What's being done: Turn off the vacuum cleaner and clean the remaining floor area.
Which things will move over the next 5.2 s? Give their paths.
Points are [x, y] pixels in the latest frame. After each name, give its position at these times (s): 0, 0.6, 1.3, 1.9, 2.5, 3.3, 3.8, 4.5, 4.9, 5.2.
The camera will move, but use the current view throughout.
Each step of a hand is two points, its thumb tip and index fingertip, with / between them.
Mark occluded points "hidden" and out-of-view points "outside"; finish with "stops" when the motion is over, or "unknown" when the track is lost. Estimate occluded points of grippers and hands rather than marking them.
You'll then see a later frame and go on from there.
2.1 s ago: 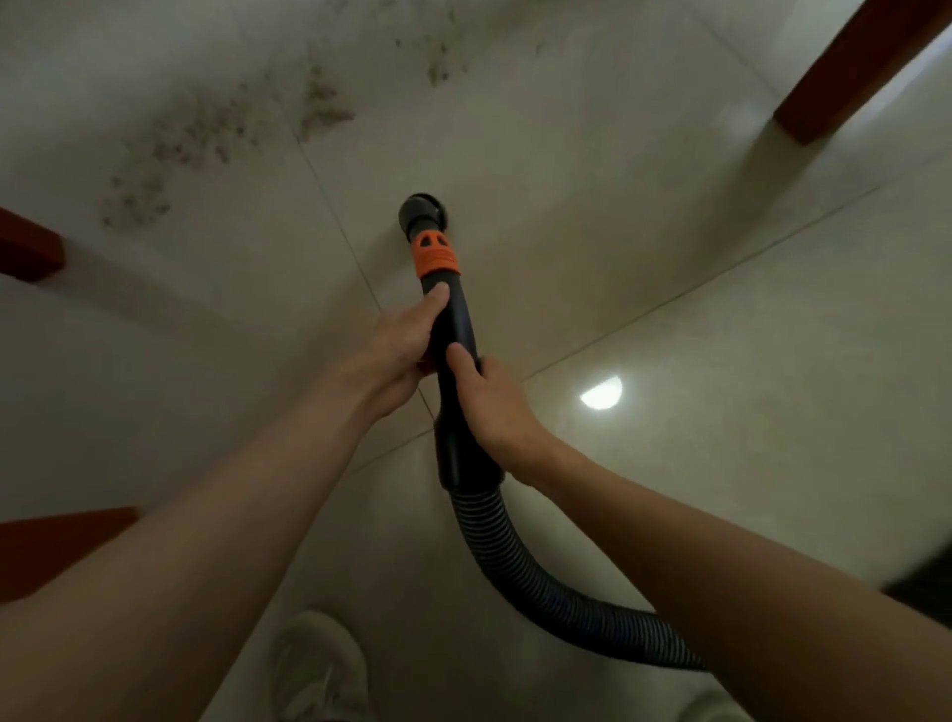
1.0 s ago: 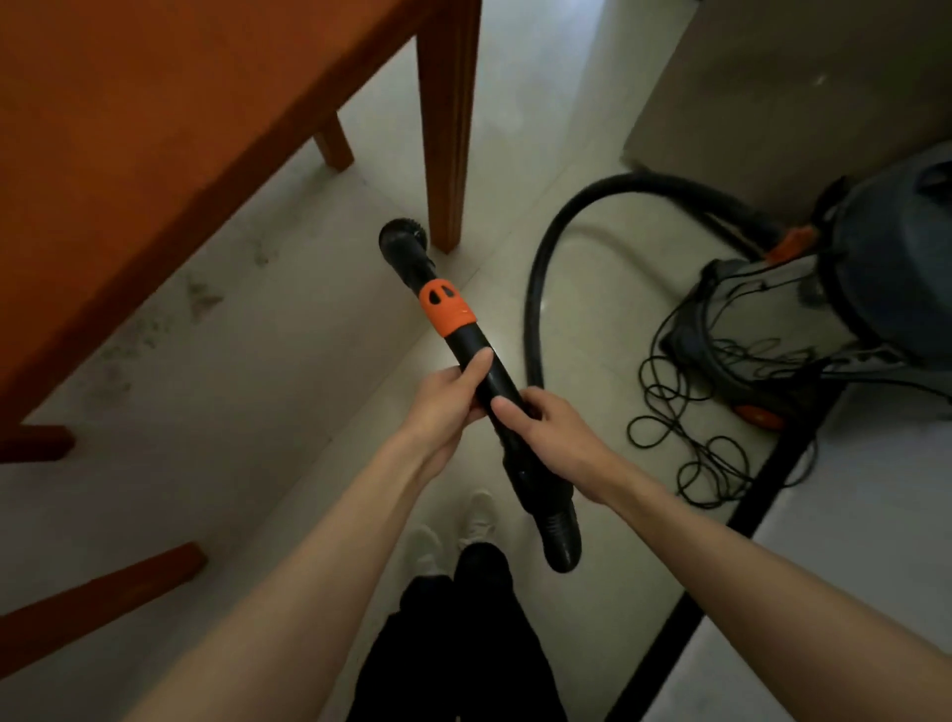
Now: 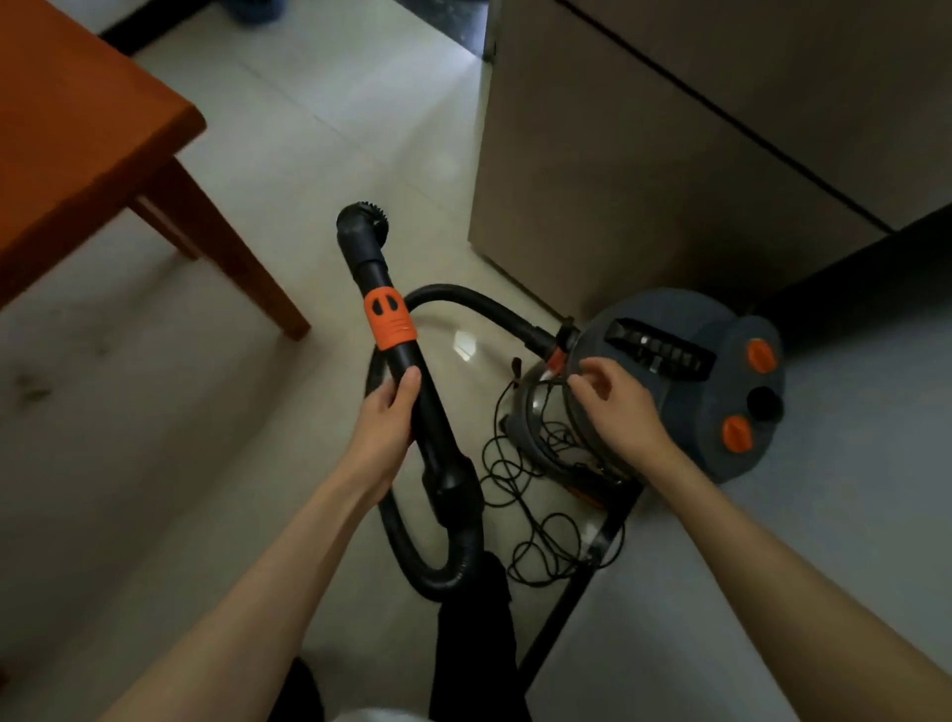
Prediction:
black vacuum wand with orange collar and hose: [414, 380] [473, 354] [419, 325] [356, 189] [293, 134] [251, 133] [255, 134] [227, 90] [183, 36] [164, 33]
gray canister vacuum cleaner: [654, 390] [661, 406] [594, 347] [520, 279] [456, 222] [372, 154] [376, 153] [323, 95] [282, 48] [279, 43]
left hand: [420, 367]/[435, 371] [480, 350]/[490, 356] [423, 317]/[436, 330] [355, 176]/[368, 193] [295, 130]/[309, 140] [253, 131]/[269, 137] [255, 123]/[273, 139] [230, 83]/[242, 92] [182, 30]/[197, 38] [163, 26]/[177, 34]
right hand: [569, 372]/[573, 358] [629, 342]/[634, 313] [539, 267]/[548, 241] [446, 173]/[462, 162] [367, 109]/[383, 95] [278, 67]/[273, 41] [318, 93]/[319, 103] [266, 31]/[275, 53] outside/[238, 13] outside/[241, 12]

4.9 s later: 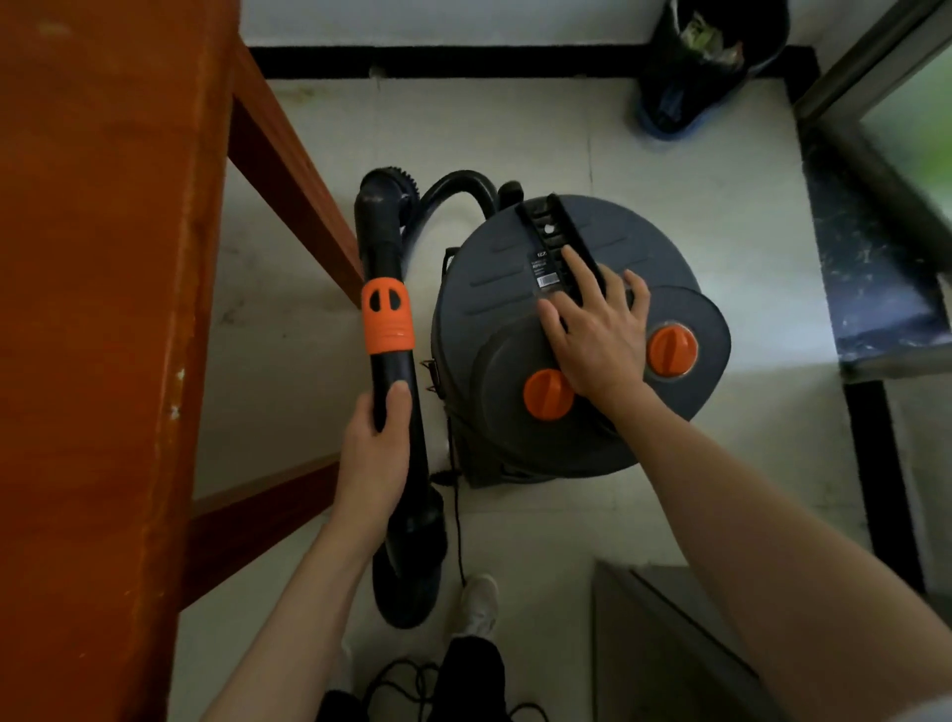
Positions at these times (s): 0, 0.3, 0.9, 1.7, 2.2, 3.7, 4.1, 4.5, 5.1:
black vacuum wand with orange collar and hose: [396, 380] [384, 345] [409, 250] [411, 53] outside outside outside outside outside
gray canister vacuum cleaner: [573, 339] [574, 339] [553, 237] [540, 96] [504, 37] outside stops
left hand: [401, 374]/[416, 387] [389, 339]/[405, 349] [416, 237]/[421, 262] [414, 33]/[414, 64] outside outside outside outside outside
right hand: [542, 300]/[548, 303] [548, 290]/[552, 304] [519, 160]/[530, 173] outside/[523, 19] outside outside outside outside outside

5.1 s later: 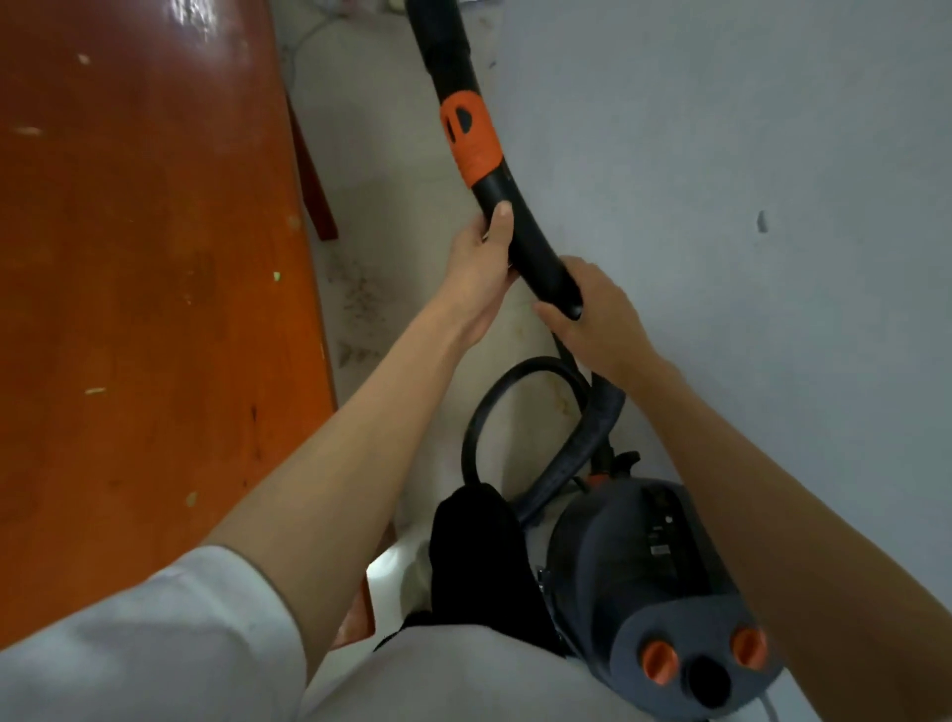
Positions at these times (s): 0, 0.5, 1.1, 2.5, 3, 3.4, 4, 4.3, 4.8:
black vacuum wand with orange collar and hose: [507, 211] [484, 215] [583, 151] [548, 191] [439, 37] [420, 14] [421, 250] [387, 292] [441, 229]
left hand: [507, 212]/[514, 214] [492, 209]/[490, 227] [600, 148]/[591, 163] [538, 155]/[547, 191] outside/[431, 43] outside/[421, 60] [447, 207]/[446, 227] [413, 204]/[430, 236] [471, 166]/[481, 189]
right hand: [533, 302]/[547, 269] [515, 275]/[516, 258] [597, 206]/[604, 193] [494, 186]/[507, 192] [452, 55]/[456, 62] [469, 10]/[478, 48] [440, 220]/[436, 234] [422, 255]/[421, 262] [466, 207]/[467, 213]

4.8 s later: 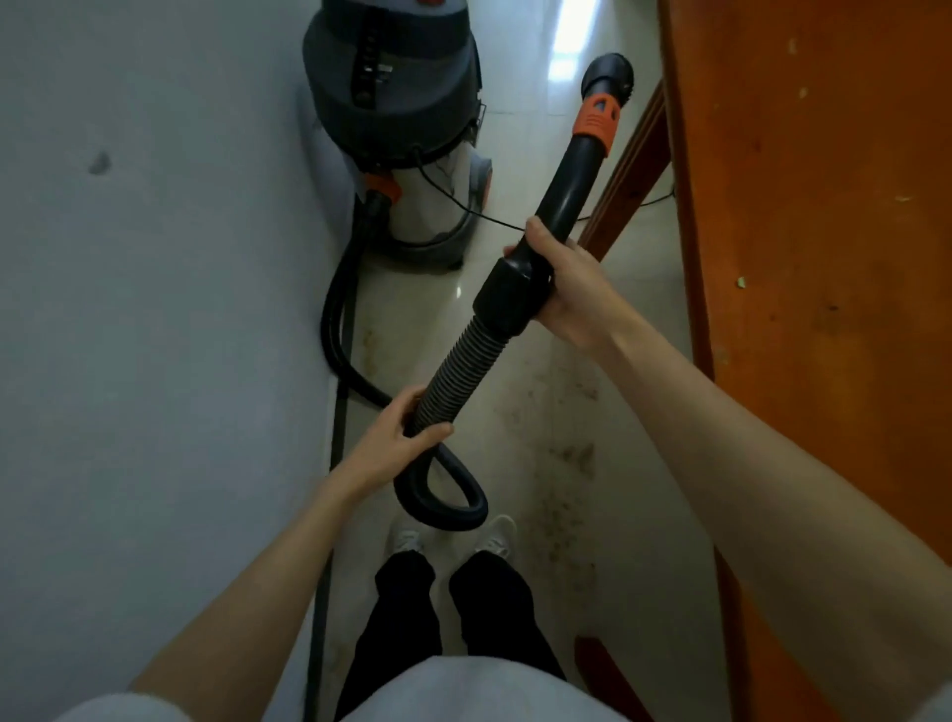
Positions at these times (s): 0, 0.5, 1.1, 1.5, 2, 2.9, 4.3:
black vacuum wand with orange collar and hose: [565, 197] [549, 398] [518, 463] [499, 402] [516, 350] [518, 338] [546, 340]
left hand: [453, 426]/[447, 390] [353, 558]/[363, 519] [416, 639]/[424, 609] [428, 467]/[440, 472] [489, 335]/[495, 342] [532, 321]/[528, 335] [565, 322]/[556, 331]
right hand: [523, 228]/[519, 233] [503, 392]/[492, 400] [483, 484]/[486, 484] [480, 422]/[480, 426] [507, 354]/[502, 362] [517, 334]/[505, 341] [551, 341]/[531, 347]

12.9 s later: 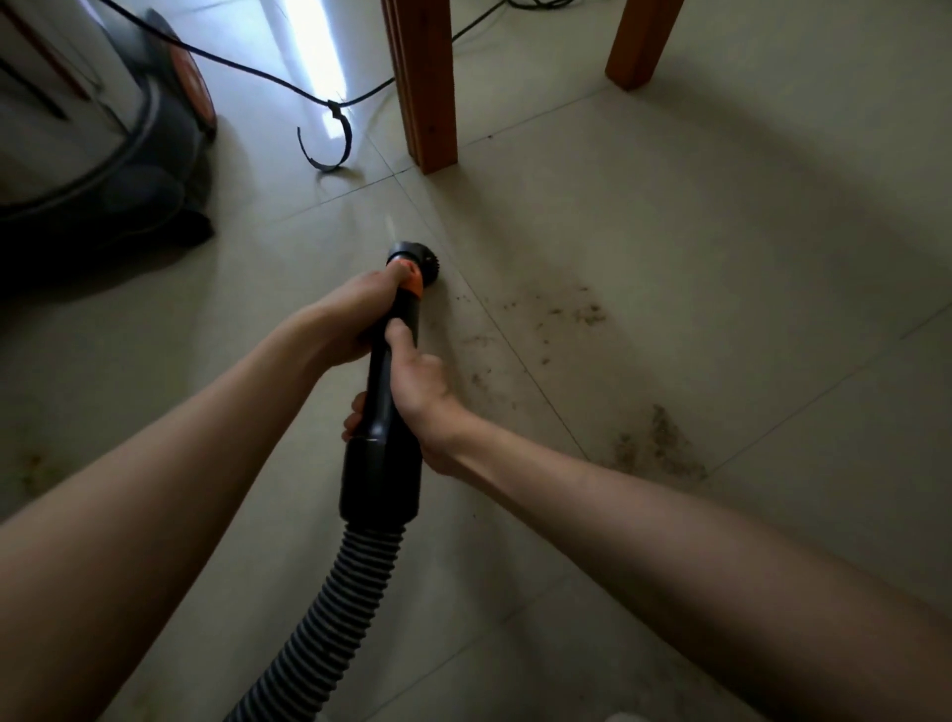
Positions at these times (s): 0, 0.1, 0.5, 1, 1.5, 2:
black vacuum wand with orange collar and hose: [393, 350] [368, 365] [283, 432] [272, 518] [285, 501] [306, 491]
right hand: [383, 322]/[371, 363] [359, 340]/[347, 375] [269, 409]/[254, 462] [318, 362]/[315, 405] [323, 356]/[319, 372] [353, 357]/[351, 365]

